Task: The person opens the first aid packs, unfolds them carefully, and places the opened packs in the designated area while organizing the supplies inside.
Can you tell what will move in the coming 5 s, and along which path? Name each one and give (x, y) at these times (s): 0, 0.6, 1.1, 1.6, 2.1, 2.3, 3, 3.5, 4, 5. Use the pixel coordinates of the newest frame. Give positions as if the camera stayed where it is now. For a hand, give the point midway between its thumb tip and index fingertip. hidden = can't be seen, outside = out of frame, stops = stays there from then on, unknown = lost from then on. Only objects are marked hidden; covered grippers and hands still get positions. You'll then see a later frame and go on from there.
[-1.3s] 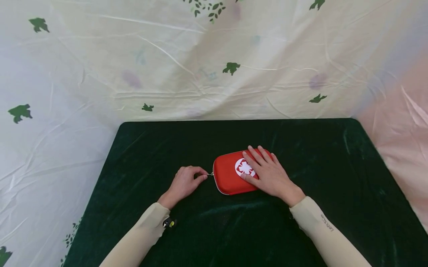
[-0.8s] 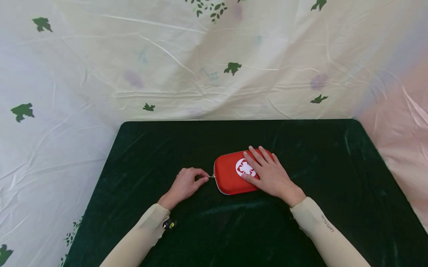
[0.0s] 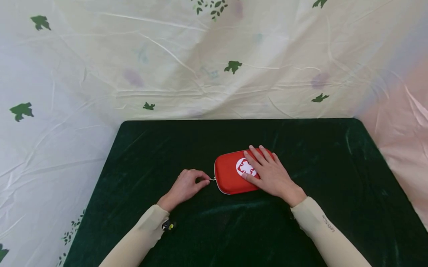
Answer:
left hand: (210, 182) (211, 186) (213, 189) (214, 193) (218, 197) (221, 200) (226, 202) (227, 203) (219, 173) (228, 162)

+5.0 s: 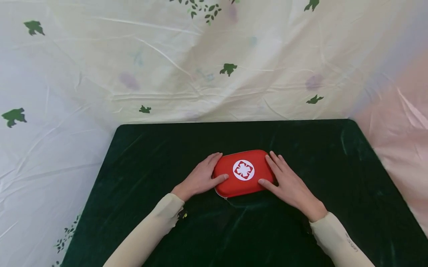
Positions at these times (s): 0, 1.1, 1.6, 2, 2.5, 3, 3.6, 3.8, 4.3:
red zippered first aid case: (243, 173) (238, 169) (233, 168) (232, 168) (230, 169) (230, 170) (230, 167) stops
left hand: (225, 164) (217, 166) (212, 171) (210, 175) (210, 182) (211, 187) (208, 177) (209, 171) (212, 167)
right hand: (262, 169) (264, 163) (257, 153) (251, 148) (244, 143) (239, 142) (241, 141) (243, 142) (246, 154)

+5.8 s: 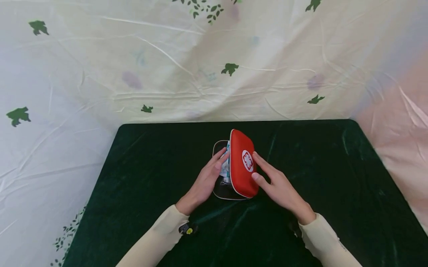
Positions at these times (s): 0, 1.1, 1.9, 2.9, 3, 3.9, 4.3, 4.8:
red zippered first aid case: (237, 167) (248, 167) (252, 167) (255, 169) (255, 169) (254, 169) hidden hidden
left hand: (226, 156) (235, 157) (218, 162) unknown
right hand: (254, 164) (277, 160) (292, 161) (291, 161) (291, 161) (256, 158) (241, 162) (237, 164)

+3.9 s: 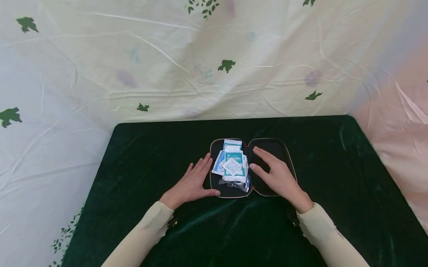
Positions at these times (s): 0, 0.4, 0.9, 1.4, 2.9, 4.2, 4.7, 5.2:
small white square wipe packet: (232, 166) (232, 166) (233, 165) (237, 164) (260, 156) (276, 148) (273, 147) (272, 148)
right hand: (253, 157) (239, 161) (235, 163) (239, 162) (264, 152) (281, 144) (279, 143) (277, 145)

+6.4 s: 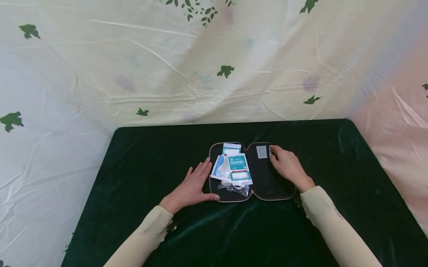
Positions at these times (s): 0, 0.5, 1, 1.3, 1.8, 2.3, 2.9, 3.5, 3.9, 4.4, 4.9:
teal and white dressing packet: (239, 169) (239, 169) (239, 169) (239, 169) (239, 169) (241, 169) (246, 170) (255, 166) (269, 165) (280, 166) (285, 168)
right hand: (271, 150) (271, 149) (265, 152) (256, 157) (246, 162) (246, 164) (252, 162) (261, 159) (275, 158) (286, 159) (292, 161)

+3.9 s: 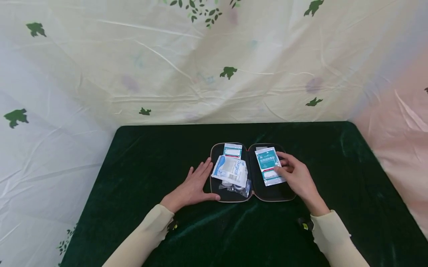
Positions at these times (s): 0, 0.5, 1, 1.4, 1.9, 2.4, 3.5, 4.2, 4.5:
teal and white dressing packet: (270, 166) (281, 167) (286, 170) (287, 171) (286, 173) (284, 173) (280, 175) (276, 176) (274, 175)
right hand: (277, 159) (287, 160) (293, 162) (294, 163) (293, 165) (290, 166) (288, 168) (284, 170) (282, 170)

